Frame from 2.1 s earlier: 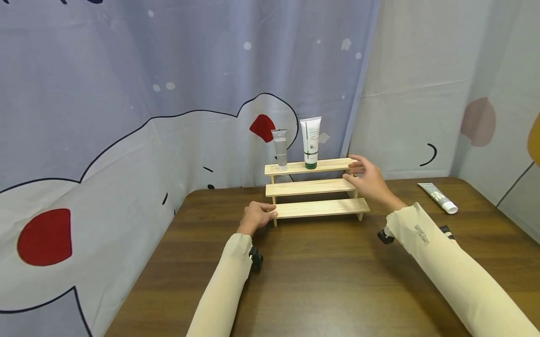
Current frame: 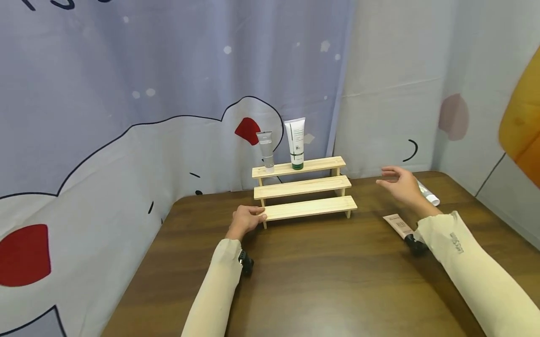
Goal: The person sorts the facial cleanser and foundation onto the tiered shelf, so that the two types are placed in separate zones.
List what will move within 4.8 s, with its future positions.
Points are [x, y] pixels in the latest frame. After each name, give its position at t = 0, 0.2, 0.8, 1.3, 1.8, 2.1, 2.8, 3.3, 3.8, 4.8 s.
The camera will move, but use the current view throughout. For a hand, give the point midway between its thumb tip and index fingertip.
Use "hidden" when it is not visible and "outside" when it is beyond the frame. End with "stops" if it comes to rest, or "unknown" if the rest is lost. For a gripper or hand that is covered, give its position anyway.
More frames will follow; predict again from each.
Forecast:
silver tube with white cap: [427, 193] [427, 193] [427, 193] [415, 189] [416, 190] [416, 192] [415, 196] [414, 200] [412, 196] [393, 181]
right hand: [374, 174] [381, 174] [406, 180] [414, 184] [421, 189] [419, 190] [411, 190] [406, 192] [404, 191] [387, 181]

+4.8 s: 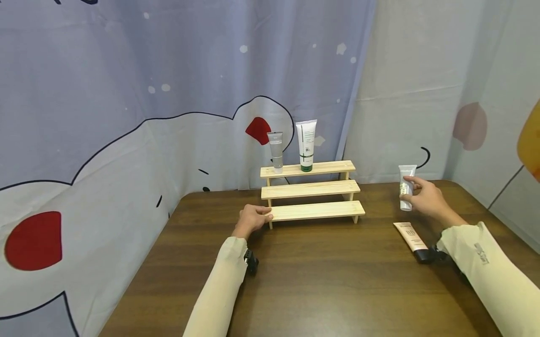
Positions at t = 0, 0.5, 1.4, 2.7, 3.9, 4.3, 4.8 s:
silver tube with white cap: [407, 187] [392, 182] [373, 171] [355, 154] [344, 147] stops
right hand: [397, 187] [384, 183] [367, 172] [351, 154] [343, 146] stops

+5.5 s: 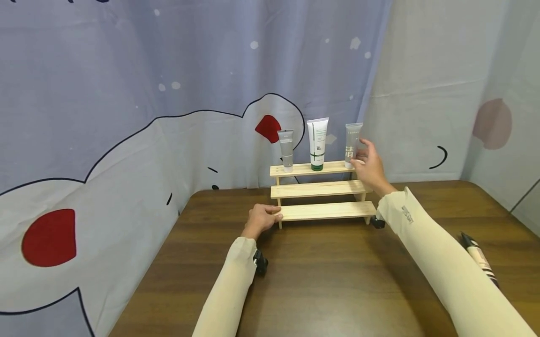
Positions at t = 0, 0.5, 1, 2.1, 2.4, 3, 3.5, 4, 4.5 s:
beige BB cream tube with black cap: hidden hidden hidden [430, 245] [430, 245] [430, 245] [431, 245] [428, 245] [419, 246]
right hand: [352, 150] [361, 156] [369, 168] [389, 197] [399, 206] [415, 225] [420, 233] [416, 235] [404, 237]

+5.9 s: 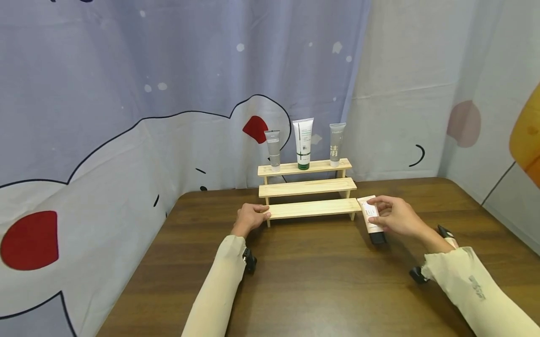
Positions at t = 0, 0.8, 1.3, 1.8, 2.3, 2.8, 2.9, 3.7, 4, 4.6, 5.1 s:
beige BB cream tube with black cap: [372, 220] [354, 209] [343, 203] [335, 196] [327, 192] [320, 188] [318, 188] [303, 182] [299, 181] [294, 177] [292, 176]
right hand: [363, 211] [347, 200] [338, 195] [331, 189] [324, 183] [317, 180] [315, 180] [302, 177] [300, 175] [295, 169] [294, 170]

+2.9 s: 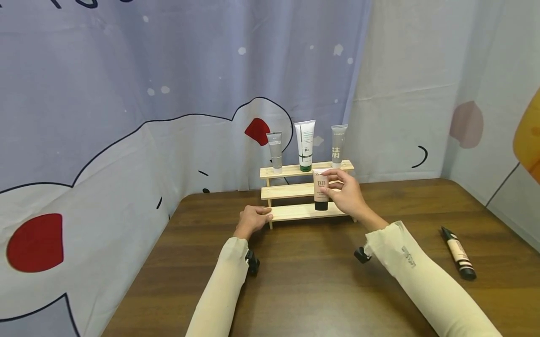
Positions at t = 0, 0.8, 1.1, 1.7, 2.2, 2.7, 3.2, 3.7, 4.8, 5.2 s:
beige BB cream tube with black cap: [321, 189] [305, 184] [302, 183] [296, 179] [294, 177] [292, 178] [293, 176] [287, 213] [287, 213] [284, 300]
right hand: [317, 181] [305, 179] [302, 177] [297, 170] [296, 171] [293, 173] [295, 179] [291, 181] [283, 256] [275, 285]

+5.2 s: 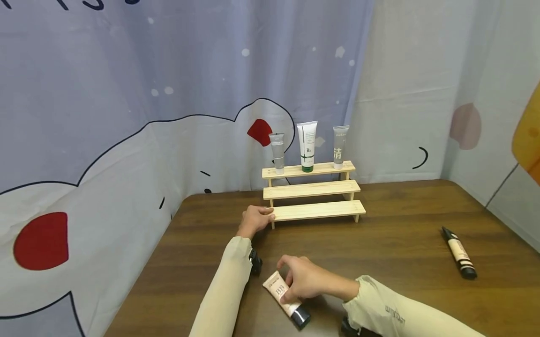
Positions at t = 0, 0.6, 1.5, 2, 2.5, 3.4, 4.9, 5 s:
beige BB cream tube with black cap: [286, 300] [301, 230] [292, 177] stops
black and beige foundation tube: [459, 252] [459, 252] [459, 252] [459, 252] [459, 252] [459, 252] [425, 231] [419, 228]
right hand: [277, 284] [296, 221] [291, 171] [290, 171] [297, 173] [401, 211] [411, 219] [407, 216]

